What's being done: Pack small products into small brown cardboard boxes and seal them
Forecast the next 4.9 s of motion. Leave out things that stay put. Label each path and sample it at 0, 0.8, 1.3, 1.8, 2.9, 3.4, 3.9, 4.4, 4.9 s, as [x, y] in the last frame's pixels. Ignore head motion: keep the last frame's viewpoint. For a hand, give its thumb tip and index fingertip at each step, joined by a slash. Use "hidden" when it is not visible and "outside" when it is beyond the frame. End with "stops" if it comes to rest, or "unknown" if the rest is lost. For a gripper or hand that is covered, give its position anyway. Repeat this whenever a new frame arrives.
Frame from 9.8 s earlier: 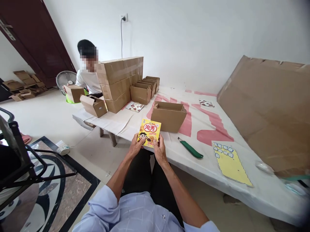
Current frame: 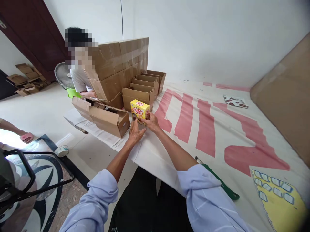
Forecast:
yellow snack box: [140, 110] [141, 104] [148, 97] [148, 95] [145, 97] stops
small brown cardboard box: [109, 120] [109, 120] [109, 120] [109, 120] [124, 131] [165, 159] [164, 155] [163, 159] [163, 158]
left hand: [145, 129]/[138, 118] [146, 114]/[137, 108] [152, 105]/[144, 100] [154, 105]/[149, 100] [128, 140]/[133, 129] [181, 169]/[182, 153] [148, 136]/[151, 135] [146, 147]/[149, 142] [144, 148]/[148, 149]
right hand: [140, 119]/[143, 115] [193, 168]/[190, 162] [193, 170]/[190, 165] [192, 169]/[189, 165] [196, 171]/[193, 165] [191, 171]/[191, 158] [194, 167]/[193, 155] [187, 153]/[186, 142] [177, 147]/[172, 147]

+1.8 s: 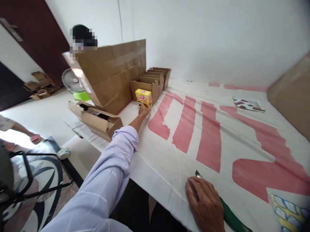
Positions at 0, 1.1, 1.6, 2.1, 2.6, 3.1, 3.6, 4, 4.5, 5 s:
small brown cardboard box: [103, 124] [115, 136] [153, 171] [153, 166] [152, 172] [153, 170] [151, 172] [146, 171] stops
left hand: [151, 108]/[146, 103] [116, 148]/[123, 135] [168, 187]/[171, 167] [134, 145]/[139, 144] [132, 158]/[136, 152] [129, 159]/[135, 159] [129, 157]/[134, 159] [127, 162]/[131, 161] [127, 164]/[128, 163] [126, 163]/[128, 162]
right hand: [188, 184]/[185, 179] [191, 188]/[189, 180] [183, 189]/[184, 172] [184, 186]/[184, 170] [178, 167]/[176, 154] [167, 159]/[163, 158] [154, 155]/[158, 162] [178, 146]/[178, 153] outside outside

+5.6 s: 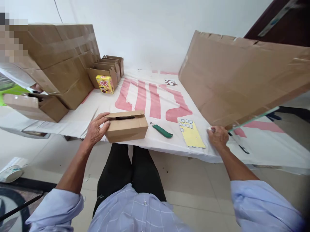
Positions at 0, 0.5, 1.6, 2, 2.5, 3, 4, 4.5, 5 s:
small brown cardboard box: [126, 126] [128, 126] [127, 125] [127, 124] [126, 124] [125, 123] [134, 119] [123, 123] [118, 123]
left hand: [109, 121]/[112, 121] [110, 122]/[112, 117] [110, 120]/[109, 114] [111, 120]/[112, 112] [117, 133]/[112, 109] [116, 128]/[112, 110] [126, 119]/[122, 111] [112, 138]/[110, 112] [95, 139]/[96, 115]
right hand: [209, 129]/[208, 129] [208, 130]/[207, 129] [210, 133]/[209, 128] [200, 123]/[204, 116] [138, 139]/[133, 135] [134, 129]/[136, 127] [151, 118]/[151, 116] [130, 122]/[130, 120] [95, 140]/[96, 139]

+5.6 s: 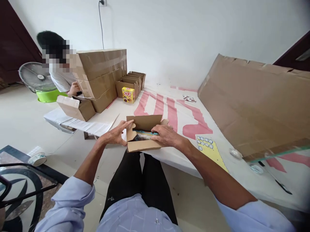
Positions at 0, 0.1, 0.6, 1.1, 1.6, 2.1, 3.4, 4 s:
small brown cardboard box: [144, 133] [145, 134] [146, 135] [147, 136] [143, 131] [155, 114] stops
colorful printed snack packet: [143, 136] [143, 136] [142, 138] [141, 139] [147, 123] [166, 132] [127, 129] [119, 128]
left hand: [127, 144]/[134, 121] [127, 144]/[136, 122] [129, 148]/[133, 123] [129, 149]/[133, 122] [128, 142]/[131, 115] [143, 122]/[144, 104] [122, 130]/[120, 125] [115, 126]/[113, 127]
right hand: [152, 136]/[151, 134] [150, 137]/[149, 133] [153, 138]/[152, 137] [151, 140]/[149, 137] [158, 118]/[157, 124] [176, 127]/[175, 133] [139, 128]/[140, 130] [130, 124]/[132, 126]

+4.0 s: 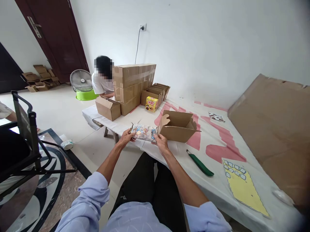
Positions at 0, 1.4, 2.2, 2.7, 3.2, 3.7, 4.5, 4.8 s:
small brown cardboard box: [177, 126] [177, 126] [178, 127] [163, 110] [155, 107] [149, 105] stops
colorful printed snack packet: [144, 133] [145, 120] [140, 132] [148, 142] [145, 141] [147, 123] [146, 118] [146, 118]
left hand: [139, 130]/[136, 131] [138, 118]/[136, 121] [133, 131]/[132, 128] [140, 139]/[141, 135] [137, 139]/[137, 135] [141, 122]/[139, 121] [150, 125]/[149, 118] [152, 120]/[148, 117]
right hand: [153, 131]/[153, 134] [154, 117]/[153, 118] [188, 137]/[183, 133] [172, 116]/[169, 117] unknown

